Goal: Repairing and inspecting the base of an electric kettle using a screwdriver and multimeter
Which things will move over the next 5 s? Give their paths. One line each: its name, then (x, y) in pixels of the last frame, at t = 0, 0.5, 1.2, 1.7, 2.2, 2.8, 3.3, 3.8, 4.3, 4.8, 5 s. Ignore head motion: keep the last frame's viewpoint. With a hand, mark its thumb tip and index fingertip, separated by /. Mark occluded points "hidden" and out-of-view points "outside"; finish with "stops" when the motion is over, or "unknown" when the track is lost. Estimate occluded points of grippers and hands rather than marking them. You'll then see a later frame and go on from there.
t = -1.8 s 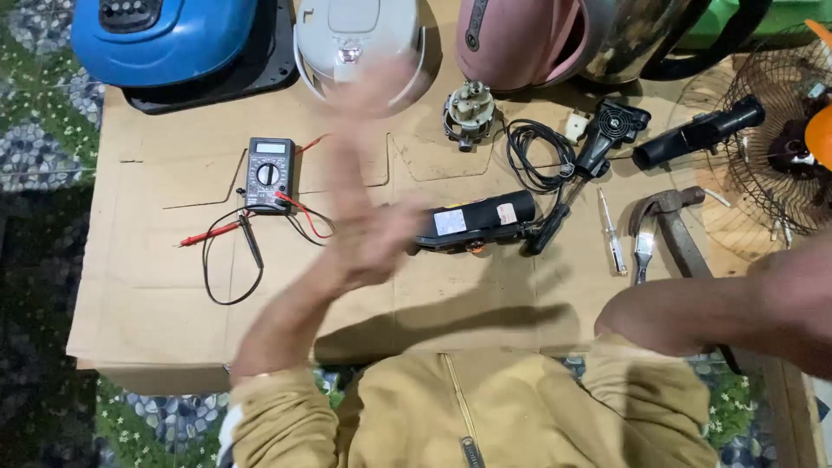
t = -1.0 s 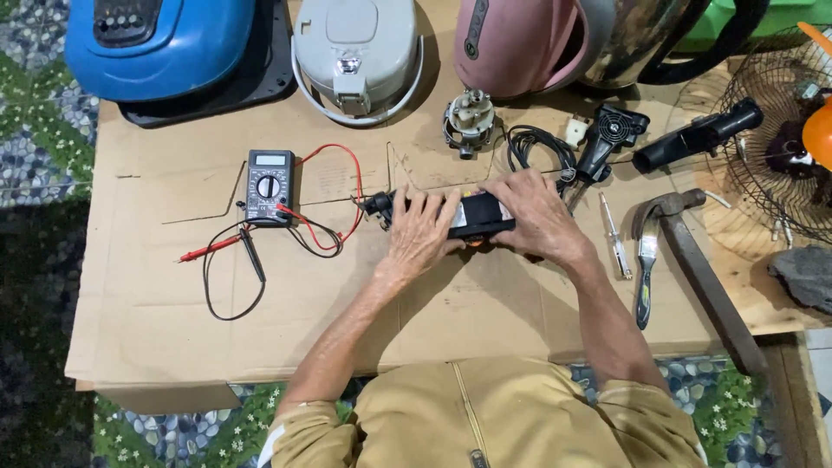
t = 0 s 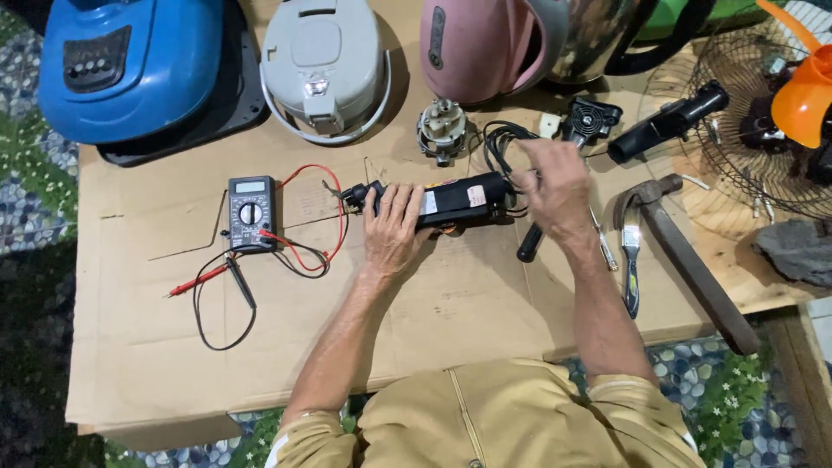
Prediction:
right hand: (510, 172)/(520, 145) (531, 168)/(543, 150) (535, 160)/(552, 148) stops

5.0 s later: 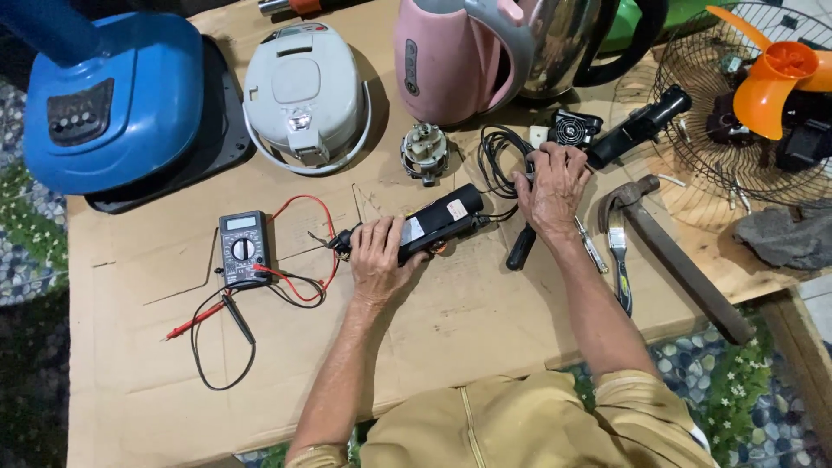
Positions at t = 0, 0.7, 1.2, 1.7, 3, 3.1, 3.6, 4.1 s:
long black plastic housing with stickers: (413, 229) (409, 215) (406, 206) (410, 205) (400, 205) (405, 202) (405, 202) (405, 185)
small round metal motor: (424, 152) (424, 152) (424, 152) (422, 147) (440, 208) (445, 239) (445, 283) (441, 284)
left hand: (424, 252)/(402, 216) (403, 235)/(402, 202) (404, 224)/(396, 192) (405, 228)/(397, 195) (406, 230)/(395, 192) (403, 229)/(393, 192) (406, 231)/(398, 178) (404, 213)/(395, 165)
right hand: (517, 176)/(531, 160) (516, 177)/(530, 161) (509, 175)/(521, 153) (424, 169)/(427, 118) (443, 232)/(447, 170) (452, 265)/(448, 202) (457, 306)/(440, 258) (449, 307)/(431, 263)

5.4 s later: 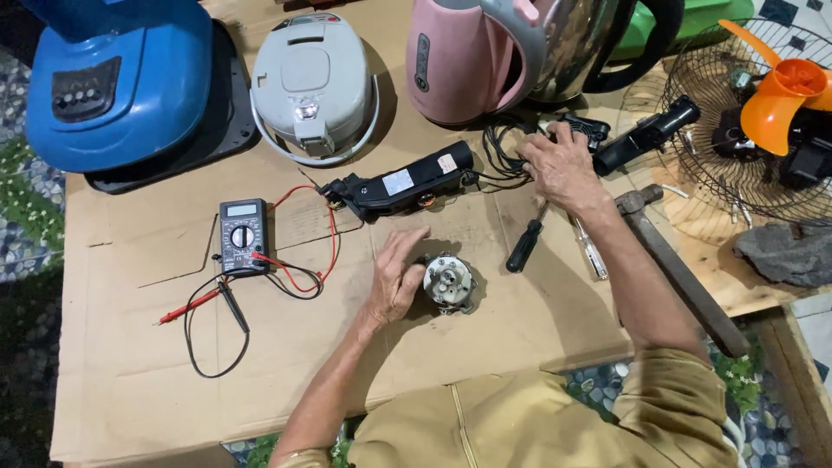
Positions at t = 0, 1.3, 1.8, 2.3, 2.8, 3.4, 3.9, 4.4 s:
small round metal motor: (449, 282) (448, 280) (446, 280) (446, 280) (446, 280) (447, 281) (447, 277) (435, 235)
clear-handled tester screwdriver: (589, 248) (589, 248) (589, 248) (589, 248) (589, 248) (589, 248) (589, 248) (564, 240)
coiled black power cord with bracket and plug: (542, 146) (579, 125) (578, 128) (575, 127) (567, 130) (559, 145) stops
left hand: (418, 267)/(428, 227) (456, 319)/(442, 235) (408, 240)/(395, 201) (382, 200)/(375, 175) (388, 209)/(383, 184) (450, 332)/(427, 246) (445, 314)/(437, 239) (432, 271)/(421, 204)
right hand: (525, 168)/(525, 151) (538, 155)/(559, 145) (540, 161)/(559, 151) (544, 161)/(559, 151) (554, 167)/(568, 133) (555, 229)/(555, 217) (547, 246)/(530, 228) (589, 248)/(586, 233)

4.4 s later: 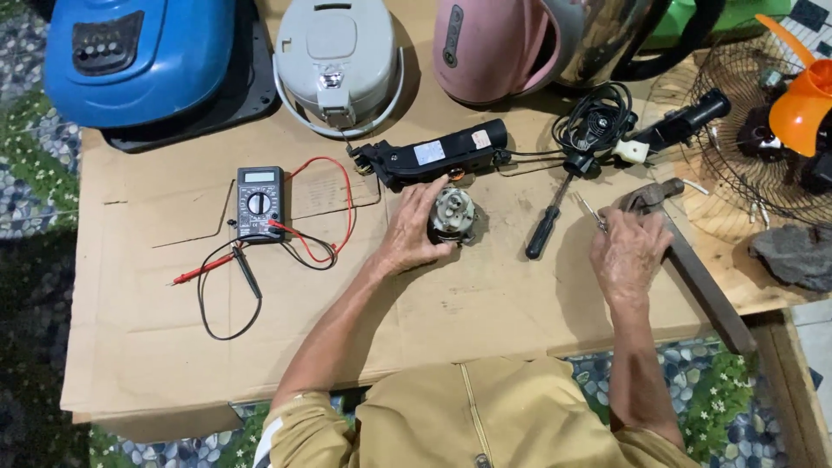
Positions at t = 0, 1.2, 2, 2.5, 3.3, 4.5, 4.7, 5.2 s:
clear-handled tester screwdriver: (597, 218) (484, 128) (451, 154) (450, 164) (450, 150) (462, 157) (455, 165) (459, 157)
left hand: (449, 249)/(444, 180) (453, 234)/(441, 167) stops
right hand: (606, 238)/(605, 222) (486, 132)/(477, 126) (478, 173)/(473, 165) (468, 180)/(466, 172) (457, 163)/(449, 124) (448, 171)/(449, 152) (447, 182)/(436, 163) (452, 166)/(445, 151)

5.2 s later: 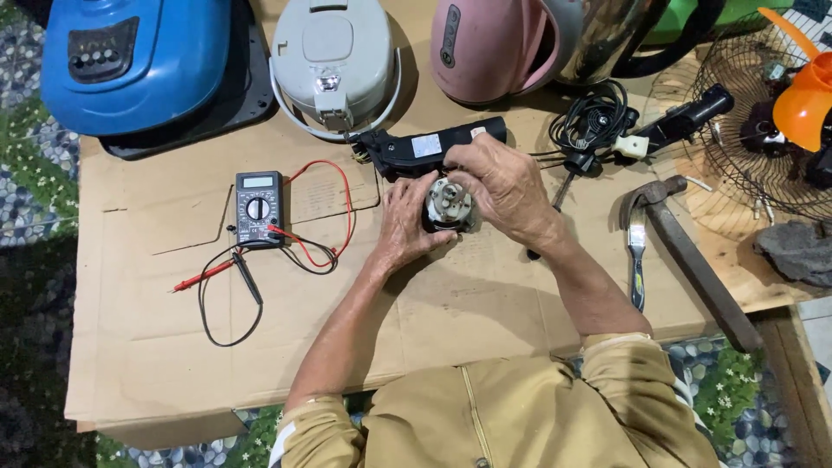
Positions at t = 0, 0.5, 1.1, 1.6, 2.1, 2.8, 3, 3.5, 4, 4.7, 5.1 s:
clear-handled tester screwdriver: (455, 178) (456, 183) (454, 186) (453, 174) (461, 177) (493, 153) (478, 158) (466, 175) (464, 180) (462, 169) (473, 151)
right hand: (451, 170)/(444, 155) (441, 192)/(435, 167) (438, 194)/(432, 181) (439, 182)/(436, 159) (451, 181)/(446, 163) (472, 156)/(478, 140) (467, 158)/(468, 146) (462, 177)/(456, 173) (448, 188)/(448, 175) (447, 173)/(447, 162) (454, 151)/(467, 121)

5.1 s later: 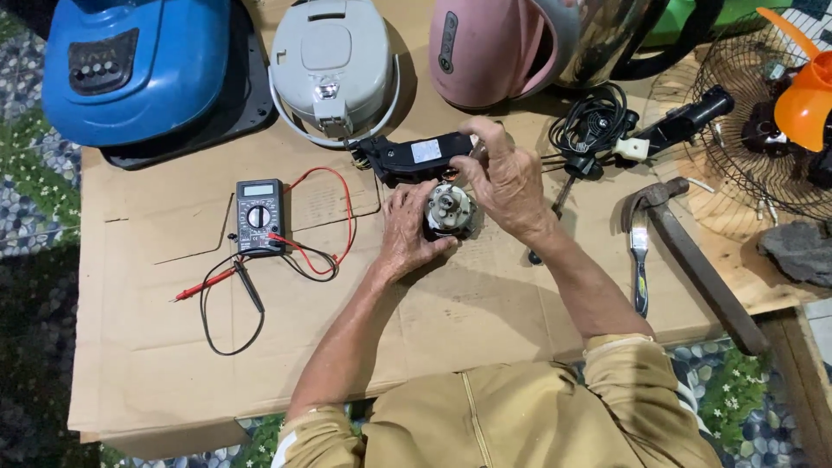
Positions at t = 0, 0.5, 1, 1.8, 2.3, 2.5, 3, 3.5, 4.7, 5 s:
small round metal motor: (449, 211) (448, 210) (449, 210) (445, 213) (449, 217) (438, 193) (428, 96) (433, 113) (440, 111) (440, 111)
clear-handled tester screwdriver: (471, 159) (471, 167) (477, 172) (448, 199) (534, 170) (570, 153) (607, 138) (632, 136) (648, 174) (604, 224)
left hand: (454, 248)/(436, 182) (453, 247)/(436, 182) (454, 248)/(436, 182) (453, 247)/(436, 182) (454, 244)/(438, 187) (454, 215)/(417, 162) (438, 128)/(406, 73) (446, 147)/(413, 107) (497, 268)/(502, 260) (498, 273)/(500, 263)
right hand: (451, 159)/(464, 128) (451, 173)/(459, 156) (467, 172)/(477, 160) (444, 208)/(451, 199) (522, 172)/(531, 160) (591, 146)/(595, 141) (645, 138)/(656, 130) (679, 138)/(688, 131) (654, 169)/(671, 173) (590, 252)/(601, 249)

